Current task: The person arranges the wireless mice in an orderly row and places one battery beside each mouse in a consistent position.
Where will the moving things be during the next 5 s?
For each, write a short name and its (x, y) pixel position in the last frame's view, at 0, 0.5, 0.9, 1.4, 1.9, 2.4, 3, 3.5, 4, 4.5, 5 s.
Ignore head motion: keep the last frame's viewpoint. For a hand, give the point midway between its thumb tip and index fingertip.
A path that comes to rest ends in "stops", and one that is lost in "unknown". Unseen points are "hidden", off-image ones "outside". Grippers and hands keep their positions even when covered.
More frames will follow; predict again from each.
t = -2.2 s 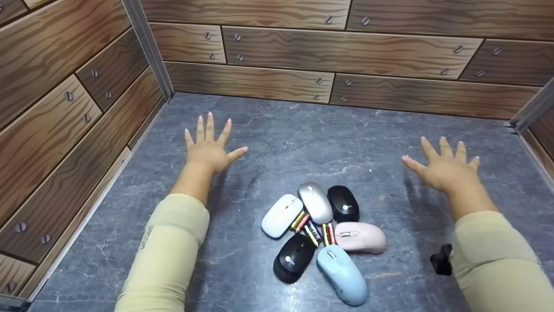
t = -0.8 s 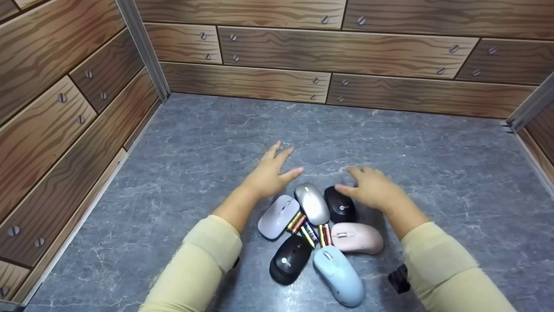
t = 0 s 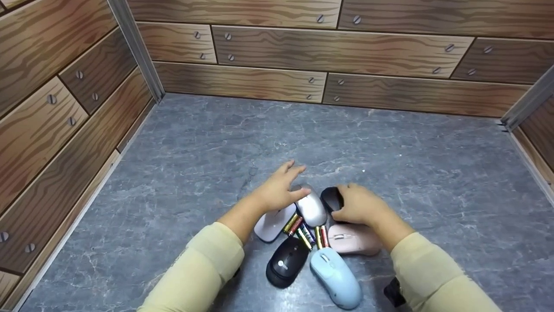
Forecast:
small black mouse: (335, 203) (335, 201) (340, 189) (357, 161) (381, 150) (385, 157) stops
right hand: (341, 203) (341, 201) (346, 189) (364, 164) (388, 152) (392, 156) (386, 157) (387, 153) (380, 142) (365, 145) (334, 166)

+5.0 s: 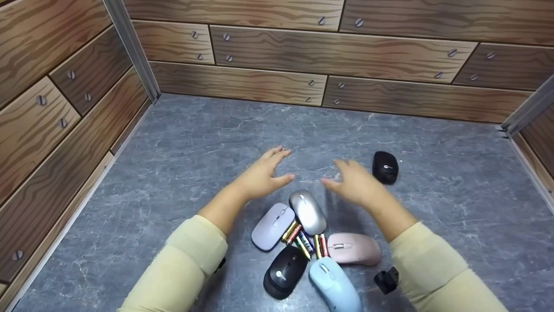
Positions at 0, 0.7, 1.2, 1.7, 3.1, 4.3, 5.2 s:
silver mouse: (307, 212) (305, 210) (303, 209) (302, 207) (324, 174) (330, 161) (327, 157)
left hand: (301, 167) (297, 181) (296, 184) (298, 185) (305, 166) (319, 153) (318, 155)
right hand: (334, 173) (310, 207) (309, 211) (307, 210) (329, 176) (336, 161) (333, 159)

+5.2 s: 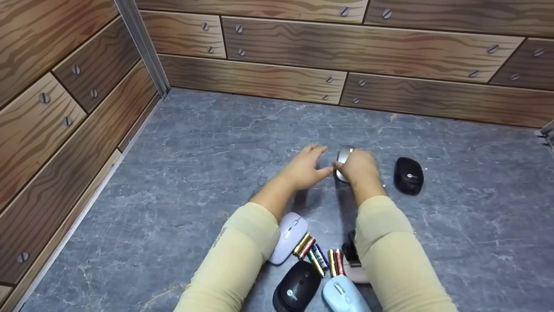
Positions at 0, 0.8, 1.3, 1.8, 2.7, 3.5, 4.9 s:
white mouse: (288, 237) (288, 237) (288, 237) (288, 237) (288, 237) (287, 236) (293, 215)
left hand: (335, 161) (329, 155) (322, 155) (322, 171) (312, 213) (301, 237) (300, 225)
right hand: (351, 165) (360, 149) (371, 155) (366, 177) (350, 204) (343, 210) (350, 200)

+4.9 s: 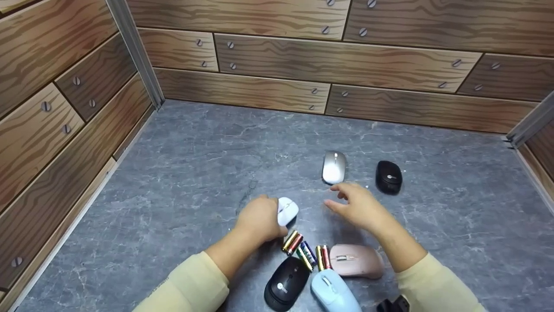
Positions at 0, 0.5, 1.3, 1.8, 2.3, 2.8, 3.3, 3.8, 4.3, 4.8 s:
white mouse: (282, 214) (286, 181) (285, 159) stops
left hand: (288, 224) (294, 194) (294, 165) (296, 170) (295, 163) (295, 162) (288, 163) (291, 161) (301, 182) (301, 200)
right hand: (334, 199) (336, 175) (332, 157) (330, 160) (331, 162) (331, 163) (340, 166) (348, 170) (349, 184) (352, 198)

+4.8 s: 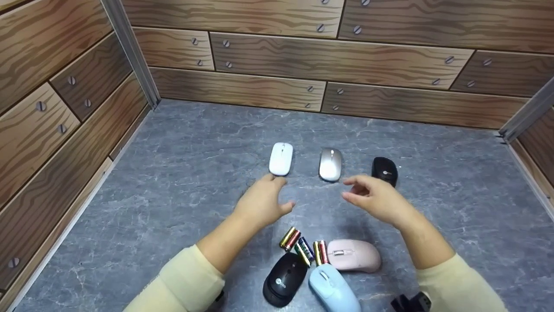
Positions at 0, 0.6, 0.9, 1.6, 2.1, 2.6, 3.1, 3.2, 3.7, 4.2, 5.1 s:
large black mouse: (285, 279) (285, 279) (285, 279) (287, 279) (285, 281) (286, 282) (288, 271) (288, 264) (290, 223) (282, 201) (279, 195)
left hand: (299, 196) (299, 235) (302, 254) (304, 273) (303, 279) (294, 284) (297, 272) (299, 263) (300, 223) (293, 201) (289, 196)
right hand: (349, 193) (348, 206) (347, 207) (347, 210) (347, 210) (347, 210) (347, 207) (347, 205) (347, 192) (343, 184) (335, 183)

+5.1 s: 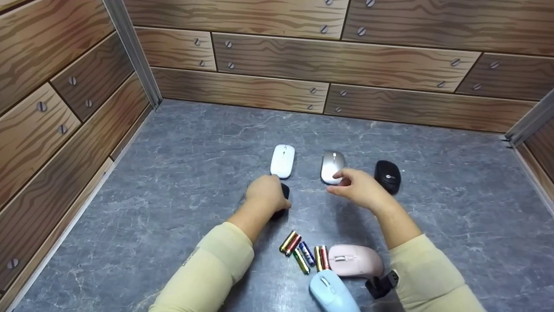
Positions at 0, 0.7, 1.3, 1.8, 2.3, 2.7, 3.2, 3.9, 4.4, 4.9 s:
left hand: (290, 199) (290, 198) (290, 193) (296, 188) (306, 197) (305, 208) (305, 212) (306, 214) (307, 216) (309, 220)
right hand: (337, 187) (337, 190) (343, 188) (351, 192) (358, 210) (357, 232) (358, 254) (357, 263) stops

